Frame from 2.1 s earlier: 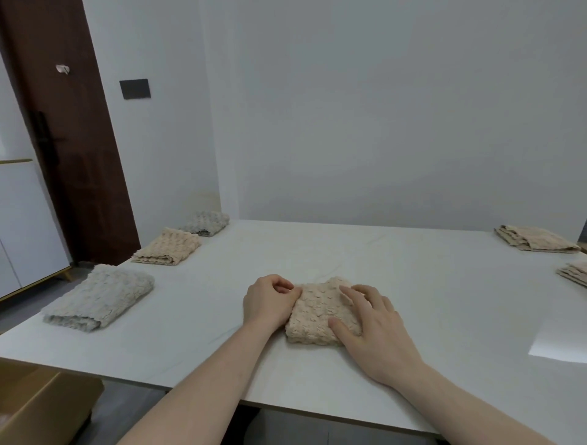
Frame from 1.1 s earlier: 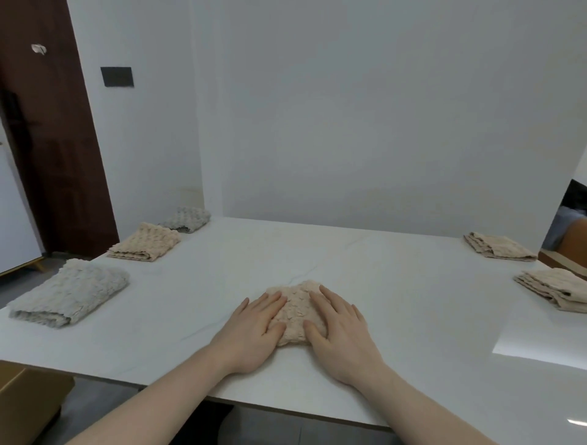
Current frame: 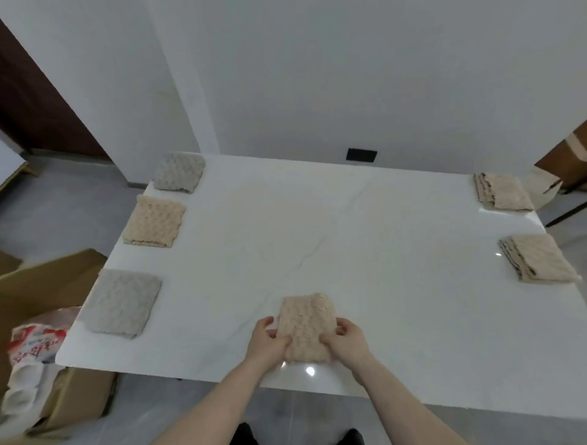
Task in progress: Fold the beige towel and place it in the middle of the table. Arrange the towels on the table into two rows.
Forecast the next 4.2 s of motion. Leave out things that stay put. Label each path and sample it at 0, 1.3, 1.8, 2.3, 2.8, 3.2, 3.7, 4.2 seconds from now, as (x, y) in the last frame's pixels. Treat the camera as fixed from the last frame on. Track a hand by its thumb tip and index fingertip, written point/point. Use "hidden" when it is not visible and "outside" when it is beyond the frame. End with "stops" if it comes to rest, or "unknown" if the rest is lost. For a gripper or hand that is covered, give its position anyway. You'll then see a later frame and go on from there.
beige towel: (306, 328) (415, 314) (538, 381) (584, 349) outside outside outside outside
left hand: (291, 339)/(275, 319) (394, 320)/(383, 301) (523, 395)/(497, 363) (567, 363)/(544, 337) outside outside outside outside
right hand: (322, 340)/(326, 325) (436, 325)/(435, 313) (567, 401)/(552, 382) outside outside outside outside outside/(576, 258)

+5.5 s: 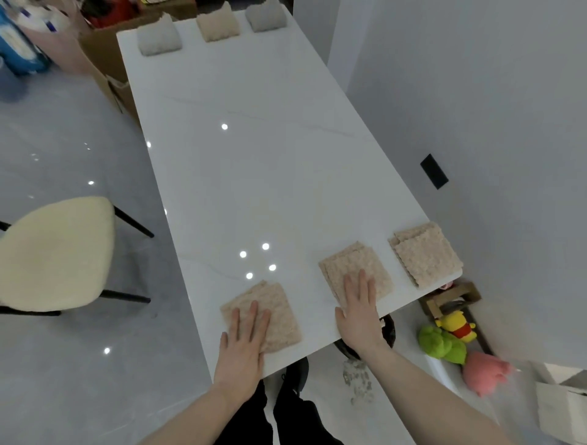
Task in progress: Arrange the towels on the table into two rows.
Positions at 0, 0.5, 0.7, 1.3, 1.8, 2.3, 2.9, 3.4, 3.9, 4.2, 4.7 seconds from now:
beige towel: (262, 317) (269, 289) (272, 280) (298, 224) (307, 204) (336, 163) (371, 159) stops
beige towel: (355, 273) (356, 262) (356, 255) (374, 205) (389, 201) (389, 204) (396, 202) stops
left hand: (256, 355)/(265, 310) (261, 314)/(272, 281) (267, 301)/(276, 270) (299, 239)/(304, 215) (313, 217)/(313, 195) (346, 171)/(344, 155) (380, 173)/(381, 158) (386, 220)/(396, 202) (373, 220)/(388, 196) (300, 245)/(313, 222) (318, 222)/(334, 201)
right hand: (341, 306)/(351, 275) (341, 286)/(350, 259) (343, 282)/(350, 254) (366, 218)/(374, 196) (375, 212)/(387, 191) (374, 212)/(388, 192) (379, 216)/(397, 193) (400, 251)/(419, 238) (394, 244)/(415, 226) (344, 270)/(369, 252) (361, 264)/(391, 256)

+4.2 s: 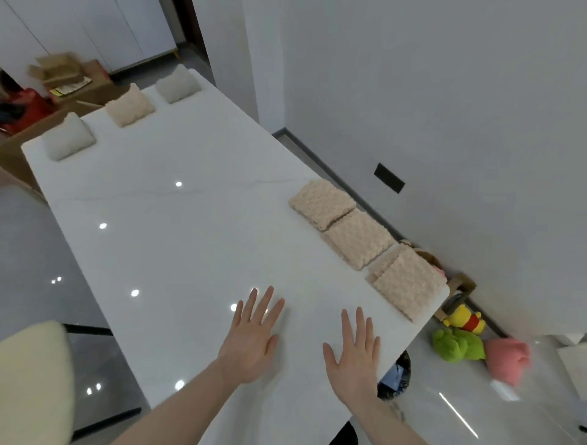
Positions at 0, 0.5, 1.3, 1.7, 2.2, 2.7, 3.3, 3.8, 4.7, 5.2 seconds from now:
peach-beige towel: (129, 106) (129, 106) (129, 106) (129, 106) (129, 106) (128, 105) (139, 114) (160, 129) (201, 111) (204, 99)
left hand: (272, 331)/(279, 299) (283, 298)/(294, 268) (267, 247)/(290, 226) (112, 203)/(131, 177) (73, 136)/(86, 118) (94, 104)/(107, 93) (115, 105)/(130, 98) (138, 109)/(150, 106) (180, 94)/(192, 79) (164, 91)/(179, 76)
right hand: (329, 340)/(348, 310) (343, 330)/(372, 309) (299, 260)/(330, 248) (157, 215)/(190, 192) (112, 166)/(143, 150) (103, 133)/(131, 122) (126, 134)/(150, 124) (128, 128)/(148, 118) (187, 112)/(200, 97) (184, 106)/(197, 91)

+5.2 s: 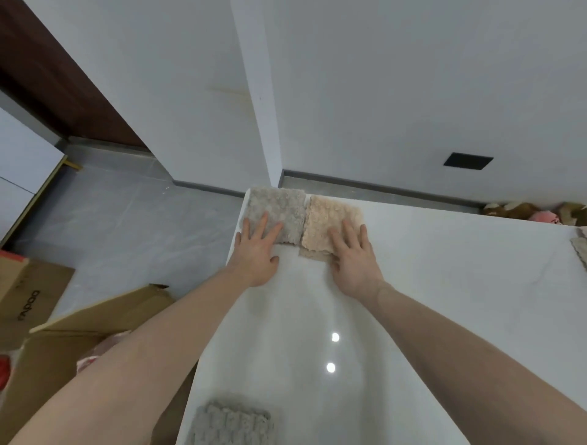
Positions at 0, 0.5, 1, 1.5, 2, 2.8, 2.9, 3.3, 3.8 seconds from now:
gray towel: (233, 427) outside (294, 435) (348, 389) (359, 372) (406, 253) (401, 246) (393, 245) (391, 235)
left hand: (275, 256)/(279, 220) outside/(206, 396) (278, 413)/(275, 416) (327, 402)/(320, 347) (344, 404)/(368, 369) (408, 277)/(416, 241) (404, 269)/(411, 234) (388, 276)/(373, 232) (385, 267)/(359, 228)
right hand: (336, 260)/(335, 225) (323, 419)/(324, 366) outside/(382, 393) (403, 441)/(415, 387) (416, 411)/(432, 366) (449, 307)/(466, 272) (448, 301)/(465, 267) (421, 288)/(432, 250) (417, 269)/(417, 232)

